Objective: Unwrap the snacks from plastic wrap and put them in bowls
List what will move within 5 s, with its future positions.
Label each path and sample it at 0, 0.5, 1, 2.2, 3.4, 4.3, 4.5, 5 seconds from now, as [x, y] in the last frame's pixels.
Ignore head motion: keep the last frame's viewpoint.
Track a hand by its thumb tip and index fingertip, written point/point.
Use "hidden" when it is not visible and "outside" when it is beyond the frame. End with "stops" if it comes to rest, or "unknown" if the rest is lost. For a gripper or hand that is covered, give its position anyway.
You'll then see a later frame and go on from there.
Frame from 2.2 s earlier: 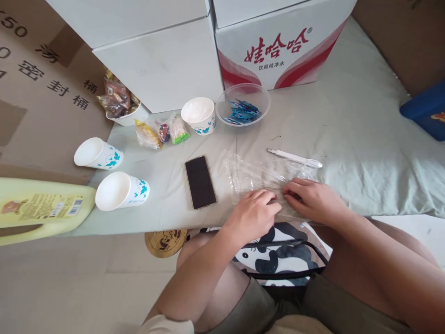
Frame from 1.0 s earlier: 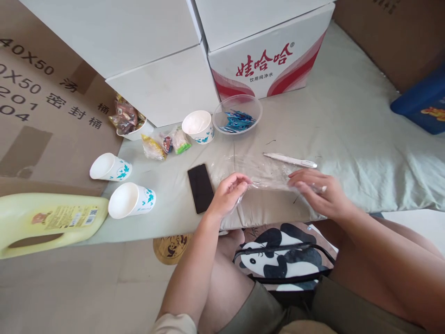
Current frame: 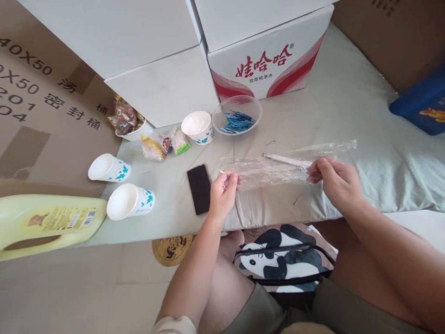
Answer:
clear plastic wrap sheet: [282, 168] [270, 181] [270, 181] [270, 175] [270, 178] [262, 182] stops
black smartphone: [200, 189] [200, 189] [200, 189] [200, 189] [200, 189] [190, 186] [191, 184] [188, 182]
left hand: [237, 173]/[239, 178] [242, 174]/[241, 182] [242, 176]/[243, 179] [227, 174]/[227, 169] [228, 183]/[229, 164] [222, 176]/[222, 167] [223, 181]/[224, 174] [211, 181]/[216, 171]
right hand: [313, 159]/[310, 175] [298, 176]/[296, 182] [298, 178]/[297, 181] [309, 170]/[307, 177] [311, 169]/[315, 158] [289, 187]/[286, 189] stops

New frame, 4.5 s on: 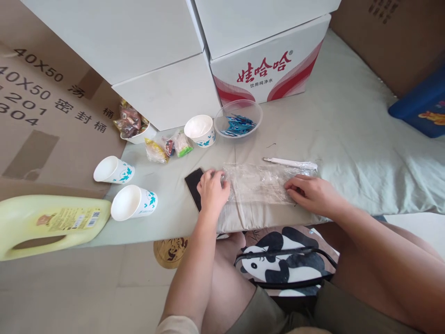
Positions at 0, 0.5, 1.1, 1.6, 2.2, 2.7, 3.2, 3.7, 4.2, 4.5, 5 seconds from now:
left hand: [224, 182]/[225, 175] [212, 183]/[217, 172] [237, 178]/[237, 169] [260, 193]/[261, 179] [241, 183]/[241, 176] [239, 186]/[240, 181] [230, 176]/[215, 165] [235, 173]/[232, 177] [233, 171]/[233, 181] [232, 172]/[234, 181] [232, 172]/[233, 176]

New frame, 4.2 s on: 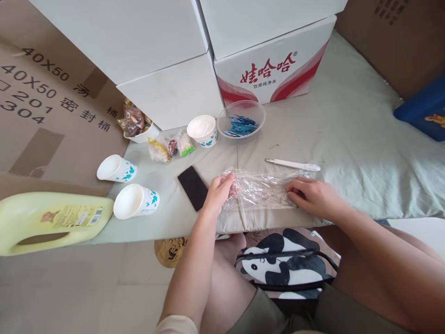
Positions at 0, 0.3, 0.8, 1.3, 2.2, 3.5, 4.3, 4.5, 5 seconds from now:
clear plastic wrap sheet: [264, 190] [264, 190] [264, 190] [264, 191] [264, 191] [264, 189] [267, 199] [256, 206] [269, 180]
left hand: [235, 171]/[236, 182] [235, 173]/[236, 182] [235, 173]/[235, 177] [236, 174]/[236, 178] [237, 176]/[238, 177] [235, 174]/[234, 176] [249, 189]/[251, 185] [255, 194]/[257, 187] [245, 181]/[258, 176]
right hand: [291, 190]/[290, 194] [290, 191]/[290, 194] [291, 191]/[289, 194] [291, 190]/[290, 194] [291, 190]/[290, 194] [291, 192]/[289, 195] [283, 197]/[278, 177] [270, 204]/[262, 194] [267, 186]/[276, 187]

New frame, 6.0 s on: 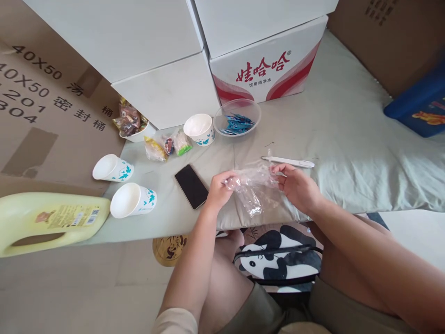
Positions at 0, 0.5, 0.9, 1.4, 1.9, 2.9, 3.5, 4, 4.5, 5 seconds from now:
clear plastic wrap sheet: [254, 190] [260, 191] [255, 176] [262, 173] [249, 167] [228, 97] [211, 115] [196, 131] stops
green-ended cracker packet: [181, 142] [181, 142] [181, 142] [181, 142] [181, 142] [181, 142] [181, 142] [183, 149] [174, 141] [264, 160]
clear plastic wrap sheet: hidden hidden hidden hidden hidden hidden hidden [181, 148] [175, 142] [271, 149]
left hand: [241, 177]/[240, 183] [251, 187]/[249, 174] [252, 175]/[246, 172] [256, 168]/[247, 162] [255, 159]/[242, 160] [228, 102]/[230, 98] [206, 128]/[206, 129] [187, 152]/[183, 146] [155, 136]/[157, 139] [240, 167]/[240, 166]
right hand: [280, 172]/[277, 173] [268, 179]/[270, 161] [264, 180]/[268, 179] [278, 167]/[280, 164] [276, 168]/[270, 168] [266, 174]/[260, 176] [265, 175]/[259, 178] [264, 177]/[259, 180] [265, 179]/[259, 182] [276, 156]/[263, 163]

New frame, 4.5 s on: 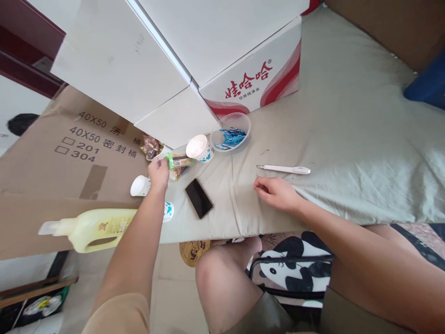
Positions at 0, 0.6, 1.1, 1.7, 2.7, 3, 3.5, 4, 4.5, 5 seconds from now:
green-ended cracker packet: [179, 161] [249, 175] [256, 173] [247, 184] [254, 193] [254, 193] [250, 191] [235, 179] [223, 174] [249, 189]
clear plastic wrap sheet: [181, 162] [260, 162] [249, 169] [251, 185] [254, 193] [254, 191] [253, 193] [238, 179] [227, 174] [252, 188]
white craft knife: [284, 169] [284, 169] [284, 169] [284, 169] [284, 169] [284, 169] [284, 169] [276, 166] [262, 180] [273, 170]
left hand: [164, 160]/[166, 163] [229, 183]/[232, 180] [233, 180]/[227, 168] [243, 178]/[245, 176] [255, 185]/[249, 189] [253, 184]/[247, 176] [251, 186]/[243, 181] [233, 177]/[222, 178] [218, 173]/[211, 177] [246, 185]/[243, 179]
right hand: [258, 190]/[255, 192] [264, 168]/[256, 174] unknown

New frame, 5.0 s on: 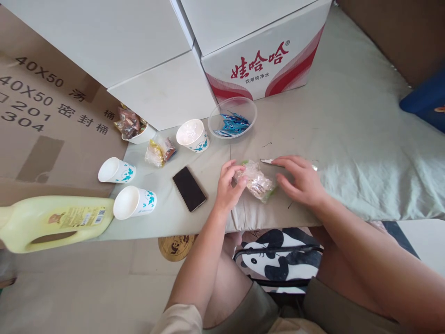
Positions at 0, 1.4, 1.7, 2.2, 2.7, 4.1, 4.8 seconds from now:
green-ended cracker packet: [256, 181] [257, 182] [255, 185] [255, 184] [256, 189] [232, 113] [232, 113]
clear plastic wrap sheet: [255, 181] [248, 178] [246, 176] [253, 170] [256, 166] [233, 181] [260, 163]
white craft knife: [278, 163] [291, 166] stops
left hand: [249, 177]/[245, 171] [216, 165]/[216, 171] [217, 166]/[216, 172] [219, 164]/[216, 171] [220, 161]/[218, 173] [221, 166]/[218, 174] [248, 197]/[254, 193]

